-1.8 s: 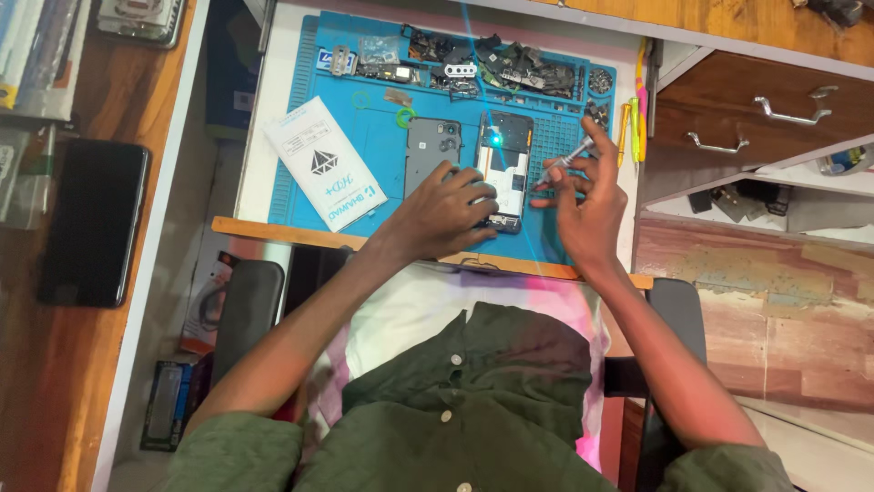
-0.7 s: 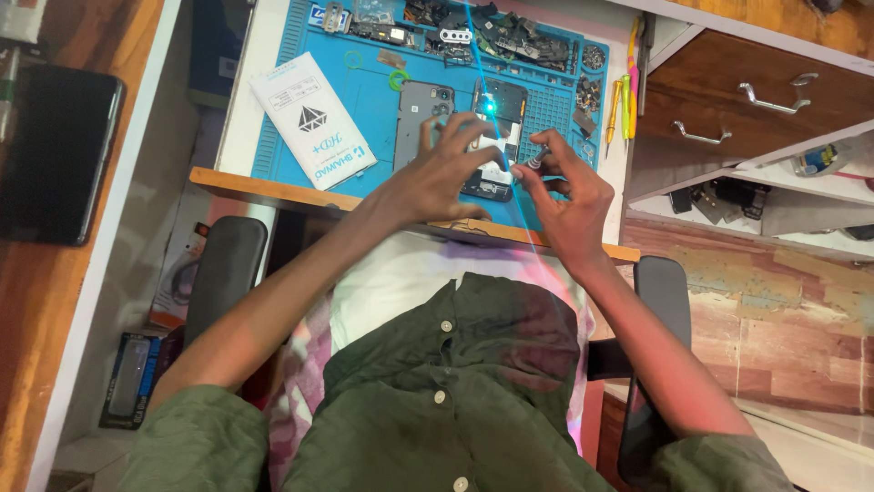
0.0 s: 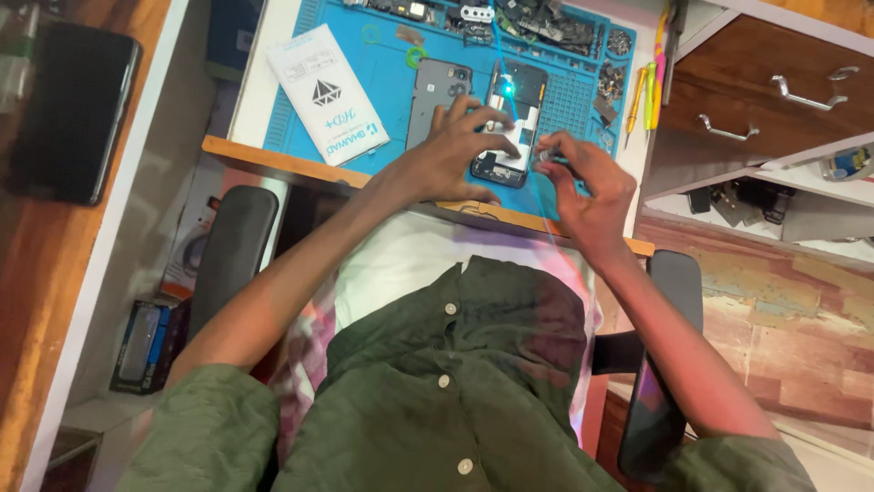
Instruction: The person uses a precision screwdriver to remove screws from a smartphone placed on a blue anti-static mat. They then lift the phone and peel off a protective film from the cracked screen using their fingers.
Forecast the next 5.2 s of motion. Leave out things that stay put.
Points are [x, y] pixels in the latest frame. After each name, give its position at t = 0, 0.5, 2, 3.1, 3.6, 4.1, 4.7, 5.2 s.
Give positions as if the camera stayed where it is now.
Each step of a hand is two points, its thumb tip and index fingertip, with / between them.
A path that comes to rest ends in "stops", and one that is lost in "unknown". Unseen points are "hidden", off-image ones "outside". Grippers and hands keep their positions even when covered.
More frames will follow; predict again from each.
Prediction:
silver precision screwdriver: [545, 156] [538, 151] [554, 155] [547, 137] [546, 144] [531, 152] [539, 150] [551, 152]
left hand: [491, 209]/[511, 160] [512, 194]/[516, 153] [518, 187]/[519, 165] [502, 175]/[497, 166] [451, 130]/[421, 127] [460, 127]/[434, 127] [494, 181]/[489, 161] [511, 185]/[509, 163]
right hand: [547, 160]/[549, 133] [544, 164]/[541, 140] [583, 157]/[576, 114] [536, 151]/[586, 93] [546, 159]/[568, 99] [519, 166]/[534, 132] [569, 161]/[546, 119] [558, 154]/[557, 124]

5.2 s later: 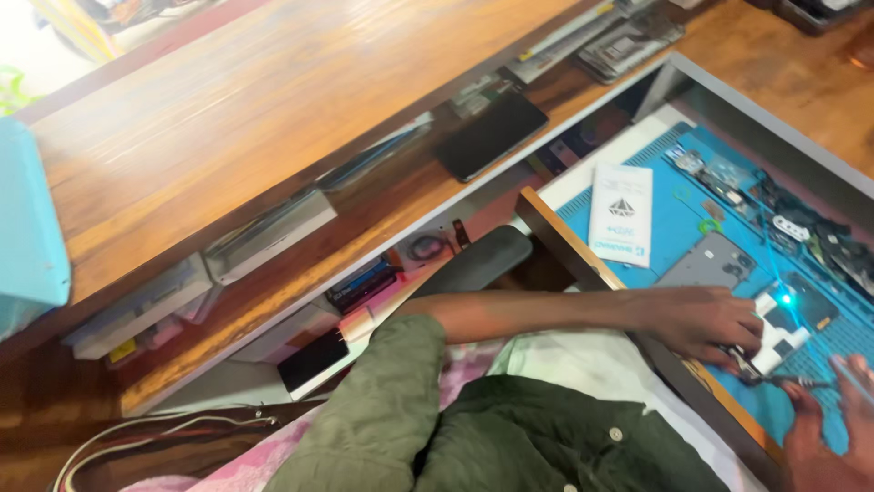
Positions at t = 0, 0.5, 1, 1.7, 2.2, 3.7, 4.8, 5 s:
silver precision screwdriver: [803, 381] [789, 369] [804, 383] outside [867, 377] [854, 383] [864, 382] [870, 384]
left hand: [732, 378]/[742, 359] [742, 380]/[750, 369] [748, 385]/[756, 376] [799, 385]/[790, 366] [759, 319]/[751, 303] [756, 377]/[771, 352] [760, 390]/[788, 362] [781, 375]/[781, 361]
right hand: [810, 388]/[831, 362] [799, 374]/[819, 351] [816, 400]/[843, 358] [861, 383]/outside [840, 381]/outside [860, 402]/outside [838, 390]/outside [843, 387]/outside

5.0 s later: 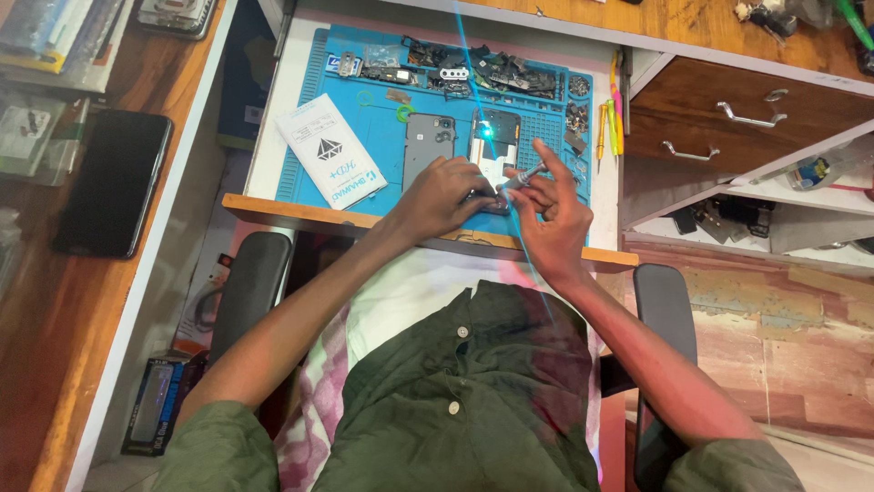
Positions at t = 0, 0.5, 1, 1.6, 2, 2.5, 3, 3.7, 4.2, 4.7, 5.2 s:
silver precision screwdriver: [520, 179] [501, 177] [496, 181] [505, 185] [496, 183] [497, 179] [495, 180] [515, 170] [475, 153] [470, 146] [511, 157]
left hand: [490, 208]/[486, 197] [438, 178]/[427, 161] [475, 211]/[484, 175] [491, 223]/[485, 134] [490, 218]/[483, 133] [490, 220]/[485, 133] [487, 222]/[484, 133] [479, 187]/[486, 123] [462, 147]/[490, 134] [454, 136]/[489, 120] [448, 142]/[492, 122]
right hand: [514, 191]/[539, 141] [492, 191]/[506, 144] [508, 194]/[498, 158] [511, 192]/[500, 154] [509, 194]/[496, 153] [512, 192]/[505, 144] [509, 189]/[502, 146] [510, 174]/[520, 144] [464, 160]/[472, 146] [461, 149]/[470, 135] [505, 164]/[521, 130]

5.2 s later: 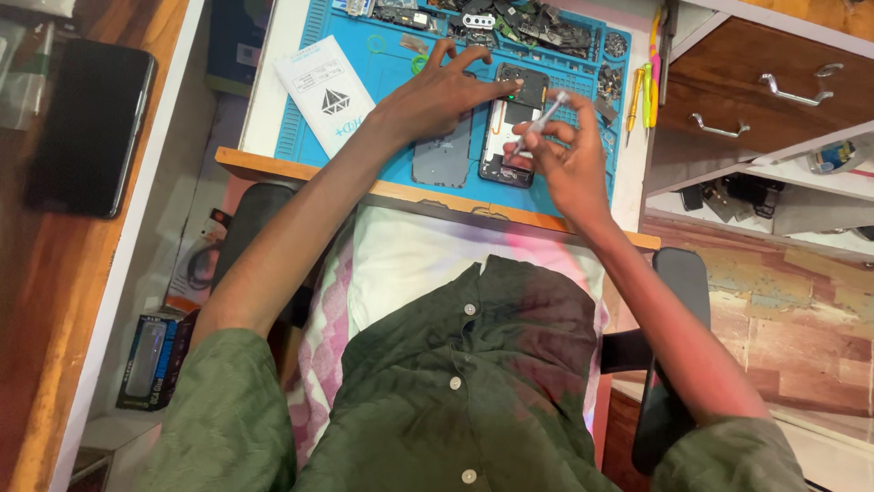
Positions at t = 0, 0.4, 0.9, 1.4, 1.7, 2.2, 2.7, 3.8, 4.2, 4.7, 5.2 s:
silver precision screwdriver: [538, 126] [515, 125] [493, 131] [502, 146] [501, 146] [505, 147] [501, 144] [507, 104] [525, 123] [515, 127] [498, 136]
left hand: [466, 102]/[518, 83] [485, 101]/[515, 85] [484, 99]/[518, 80] [472, 99]/[513, 84] [475, 99]/[514, 83] [465, 99]/[512, 82] [467, 97]/[516, 81] [482, 103]/[523, 88] [473, 103]/[515, 89] stops
right hand: [530, 133]/[552, 96] [509, 143]/[527, 83] [480, 152]/[495, 108] [519, 148]/[510, 110] [515, 150]/[501, 109] [531, 156]/[503, 106] [516, 155]/[503, 105] [502, 104]/[501, 95] [522, 135]/[545, 76] [520, 140]/[520, 85] [492, 147]/[491, 103]

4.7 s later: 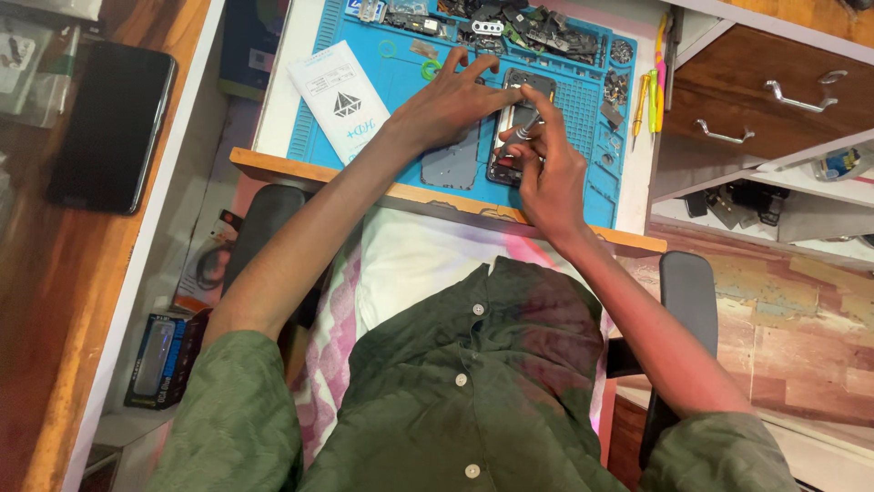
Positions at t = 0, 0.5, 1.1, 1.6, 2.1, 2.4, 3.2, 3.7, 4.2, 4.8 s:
silver precision screwdriver: [524, 130] [507, 139] [513, 136] [511, 138] [515, 142] [517, 143] [513, 139] [508, 113] [542, 98] [558, 116]
left hand: [476, 105]/[521, 92] [482, 105]/[528, 88] [480, 105]/[525, 89] [476, 108]/[524, 89] [474, 110]/[514, 93] [473, 111]/[520, 96] [486, 110]/[527, 90] [491, 111]/[526, 92] [481, 111]/[528, 87] [507, 153]/[524, 103]
right hand: [530, 143]/[531, 88] [502, 150]/[502, 107] [520, 151]/[510, 102] [525, 146]/[505, 110] [534, 146]/[510, 104] [536, 146]/[512, 108] [510, 150]/[513, 106] [506, 115]/[502, 106] [549, 88]/[540, 87] [568, 97]/[588, 83]

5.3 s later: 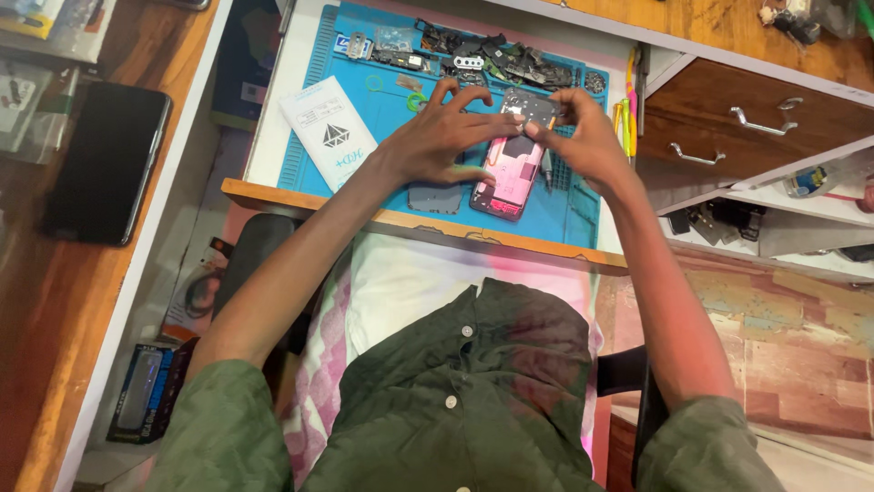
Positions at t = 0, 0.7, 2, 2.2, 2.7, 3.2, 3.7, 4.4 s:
opened smartphone with cracked screen: [515, 154] [522, 140] [480, 145] [472, 143] [483, 156] [445, 131] stops
small black pry pick: hidden hidden hidden hidden hidden [502, 175] [483, 187] [482, 187]
left hand: [490, 184]/[516, 129] [496, 111]/[489, 146] [476, 144]/[481, 135] [471, 140]/[471, 136] [490, 161]/[487, 134] [457, 130]/[447, 114] [468, 135]/[450, 113] [467, 141]/[447, 111]
right hand: [526, 131]/[548, 102] [537, 157]/[529, 155] [586, 145]/[601, 132] [586, 142]/[600, 134] [591, 135]/[600, 129] [513, 179]/[506, 171] [490, 192]/[489, 179] [487, 196]/[484, 186]

